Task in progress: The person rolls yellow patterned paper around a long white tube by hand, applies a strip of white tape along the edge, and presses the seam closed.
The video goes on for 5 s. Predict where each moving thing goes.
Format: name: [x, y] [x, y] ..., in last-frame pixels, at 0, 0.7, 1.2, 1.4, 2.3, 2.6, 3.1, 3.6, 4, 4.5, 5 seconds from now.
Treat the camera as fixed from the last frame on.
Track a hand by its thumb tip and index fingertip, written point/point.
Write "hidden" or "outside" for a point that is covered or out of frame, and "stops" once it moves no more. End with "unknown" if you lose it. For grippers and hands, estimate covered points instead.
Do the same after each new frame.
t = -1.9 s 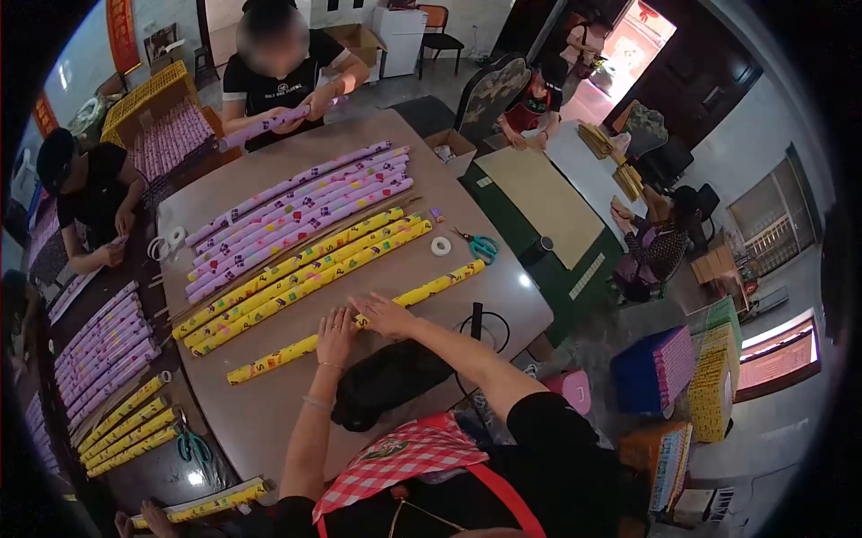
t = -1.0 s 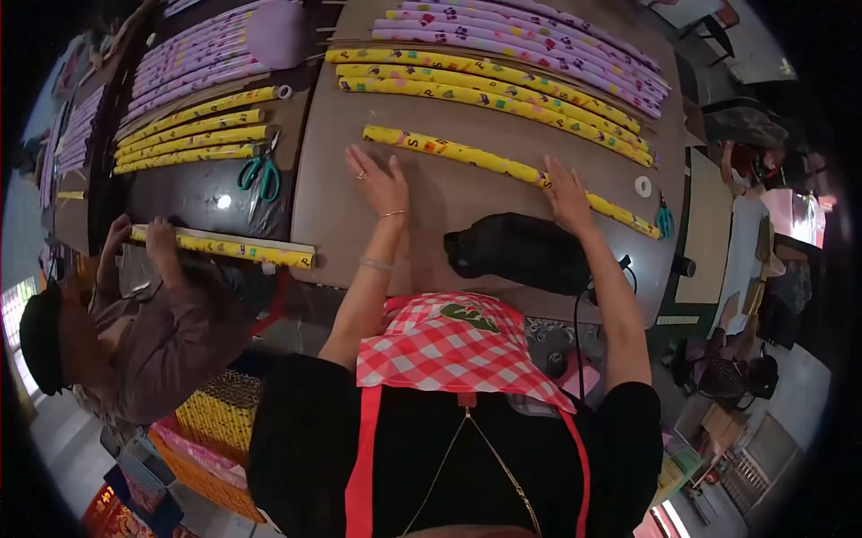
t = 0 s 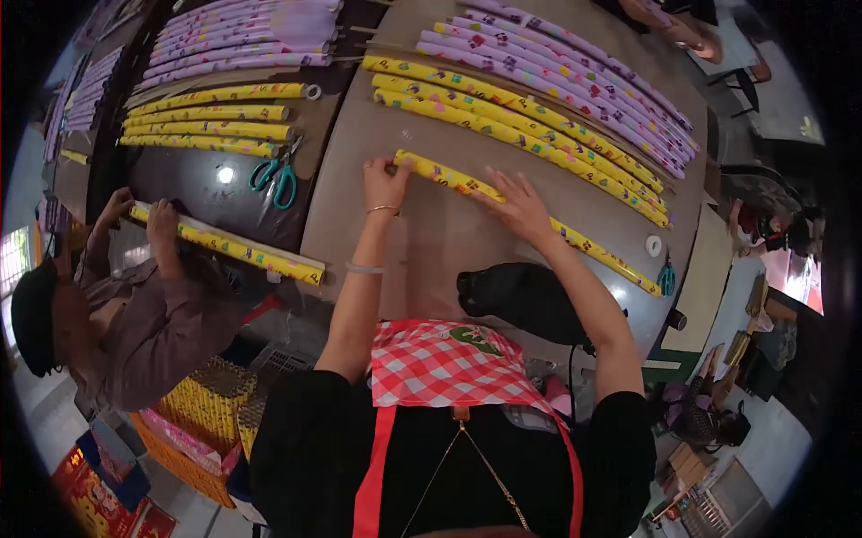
yellow patterned paper-wrapped tube: [533, 218] [538, 191] [538, 136] [544, 124] [540, 104] stops
yellow patterned paper-wrapped tube: hidden hidden hidden hidden hidden hidden hidden [319, 488] [301, 507] [333, 483] [384, 328]
left hand: [409, 164]/[392, 162] [346, 125]/[346, 126] [351, 76]/[354, 83] [355, 75]/[351, 74] [349, 281]/[344, 269] [337, 418]/[330, 417] [352, 455]/[354, 458] [321, 460]/[331, 459] [303, 483]/[297, 477] [375, 454]/[359, 439] [625, 370]/[619, 351]
right hand: [494, 213]/[475, 192] [596, 231]/[599, 210] [598, 170]/[610, 148] [609, 195]/[619, 175] [530, 329]/[543, 290] [510, 316]/[501, 286] [497, 295]/[490, 259] [494, 296]/[491, 255] [500, 286]/[497, 252] [498, 311]/[498, 278] [589, 431]/[574, 383]

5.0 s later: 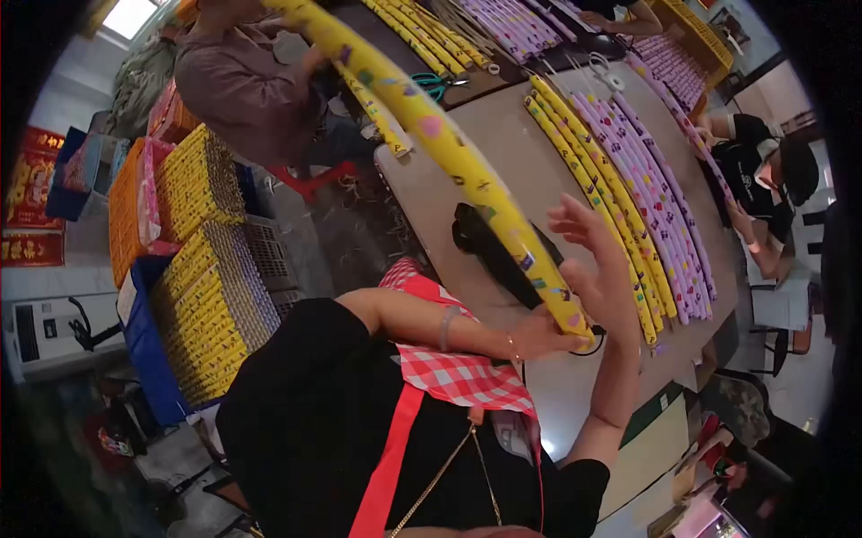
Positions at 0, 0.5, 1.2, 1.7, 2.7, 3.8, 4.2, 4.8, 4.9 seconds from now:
yellow patterned paper-wrapped tube: [451, 151] [561, 114] [591, 243] [550, 250] [542, 253] [549, 259] [551, 265] stops
black bag: [501, 256] [501, 256] [502, 274] [496, 286] stops
left hand: [582, 345]/[584, 326] [593, 369]/[606, 348] [493, 289]/[530, 282] [534, 253]/[547, 243] [528, 218]/[538, 216] [532, 233]/[546, 215] [532, 228]/[541, 218] [528, 230]/[538, 228] [529, 229]/[539, 228]
right hand: [565, 256]/[570, 202] [586, 249]/[606, 232] [595, 315]/[613, 304] [580, 320]/[590, 305] [576, 321]/[586, 314] [578, 316]/[589, 311] [577, 318]/[588, 314] [575, 328]/[588, 323] [575, 329]/[588, 323]

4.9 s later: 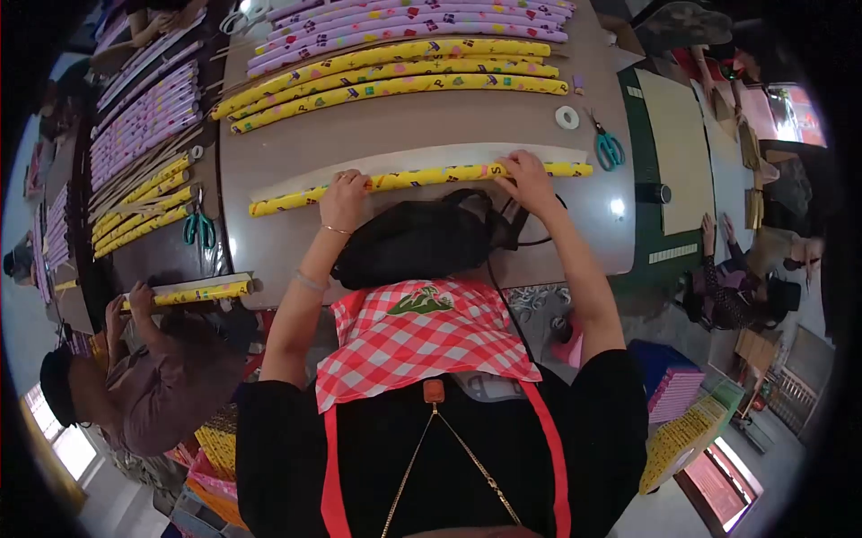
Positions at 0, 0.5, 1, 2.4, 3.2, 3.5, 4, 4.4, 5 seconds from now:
yellow patterned paper-wrapped tube: [423, 176] [425, 178] [401, 179] [402, 181] [402, 181] [402, 181] [389, 185] stops
white tape roll: [567, 118] [567, 118] [526, 109] [385, 207] [329, 193] [315, 167] [307, 170] stops
left hand: [364, 191]/[366, 180] [365, 192]/[367, 180] [366, 192]/[364, 181] [366, 231]/[372, 224] [262, 212]/[262, 213] [262, 188]/[261, 191] [255, 190]/[251, 191] stops
right hand: [501, 180]/[502, 162] [569, 131]/[575, 121] [540, 112]/[534, 118] [399, 219]/[412, 195] [317, 199]/[324, 200] [302, 174]/[309, 177] [291, 177]/[304, 174] stops

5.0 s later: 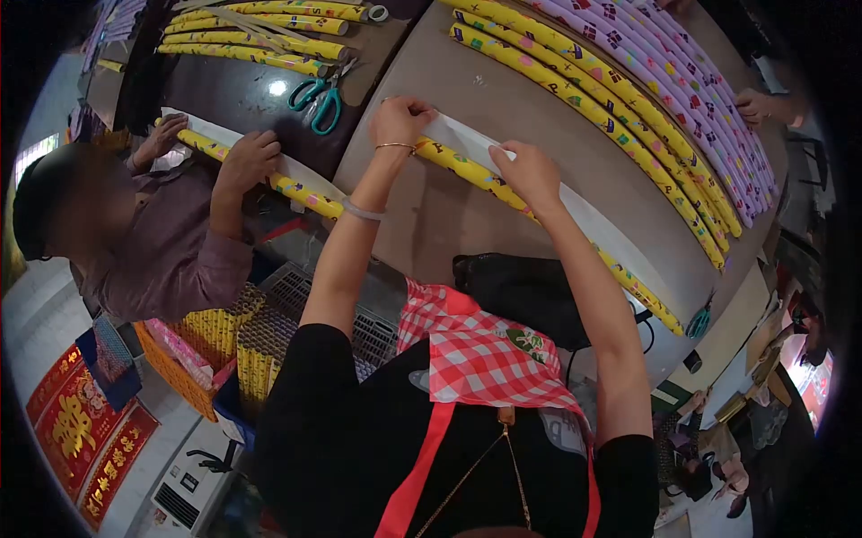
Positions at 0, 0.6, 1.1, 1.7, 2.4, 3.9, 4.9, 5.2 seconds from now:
white tape roll: [509, 153] [506, 149] [505, 146] [504, 145] [505, 144] hidden [598, 218] [596, 211]
left hand: [432, 114]/[421, 108] [432, 114]/[413, 101] [430, 113]/[413, 99] [429, 112]/[414, 99] [463, 127]/[448, 115] [486, 137]/[477, 123] stops
right hand: [494, 152]/[500, 152] [501, 152]/[513, 148] [504, 152]/[513, 145] [503, 149]/[512, 144] [499, 148]/[510, 141] [490, 147]/[512, 138] [584, 210]/[592, 210] [584, 203]/[591, 205]

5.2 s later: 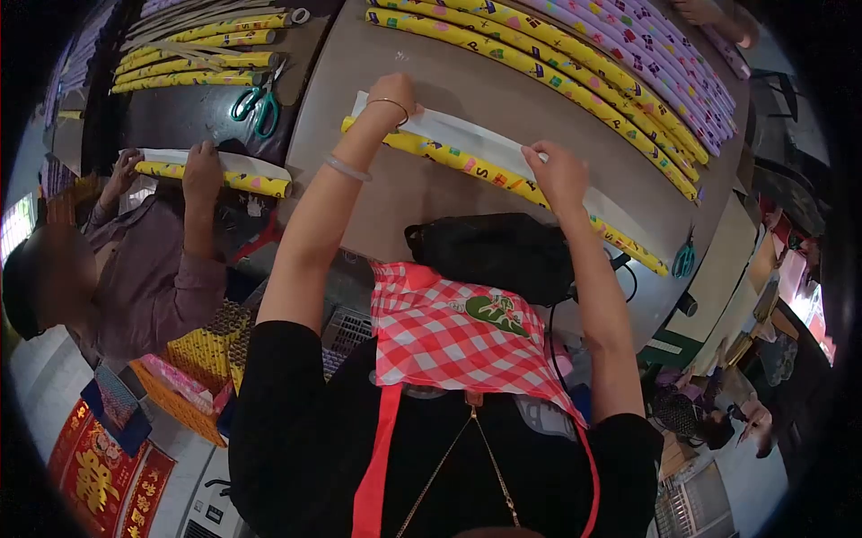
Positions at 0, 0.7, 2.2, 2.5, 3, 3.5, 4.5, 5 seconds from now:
left hand: [416, 109]/[404, 101] [418, 110]/[405, 100] [431, 104]/[422, 95] [452, 119]/[447, 109] [380, 99]/[378, 87] [367, 97]/[350, 84] [511, 142]/[500, 131] [509, 145]/[498, 134]

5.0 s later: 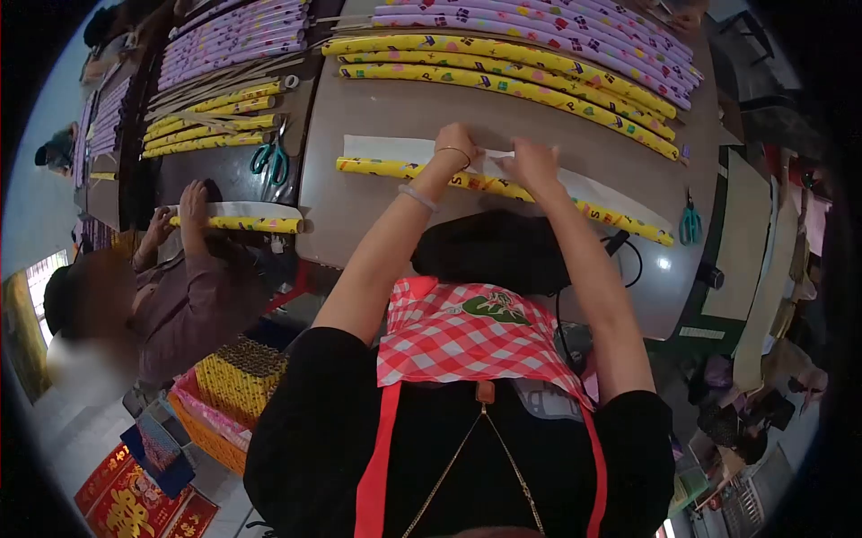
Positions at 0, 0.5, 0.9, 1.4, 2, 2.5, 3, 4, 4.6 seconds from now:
yellow patterned paper-wrapped tube: [506, 188] [509, 190] [512, 191] [511, 191] [510, 189] [514, 191] [516, 191] [525, 193] [533, 195]
white tape roll: hidden [582, 178] [576, 178] [573, 174] [569, 172] [570, 171] hidden hidden [622, 199]
left hand: [481, 153]/[470, 147] [481, 154]/[466, 143] [480, 156]/[465, 146] [478, 154]/[464, 146] [483, 155]/[468, 145] [490, 147]/[482, 142] [515, 160]/[503, 150] [556, 165]/[543, 161] [556, 167]/[546, 168]
right hand: [501, 161]/[512, 152] [564, 173]/[569, 175] [566, 175]/[572, 175] [566, 172]/[572, 172] [565, 171]/[573, 172] [565, 172]/[573, 170] [564, 172]/[572, 171] [570, 171]/[575, 168] [609, 194]/[613, 192]

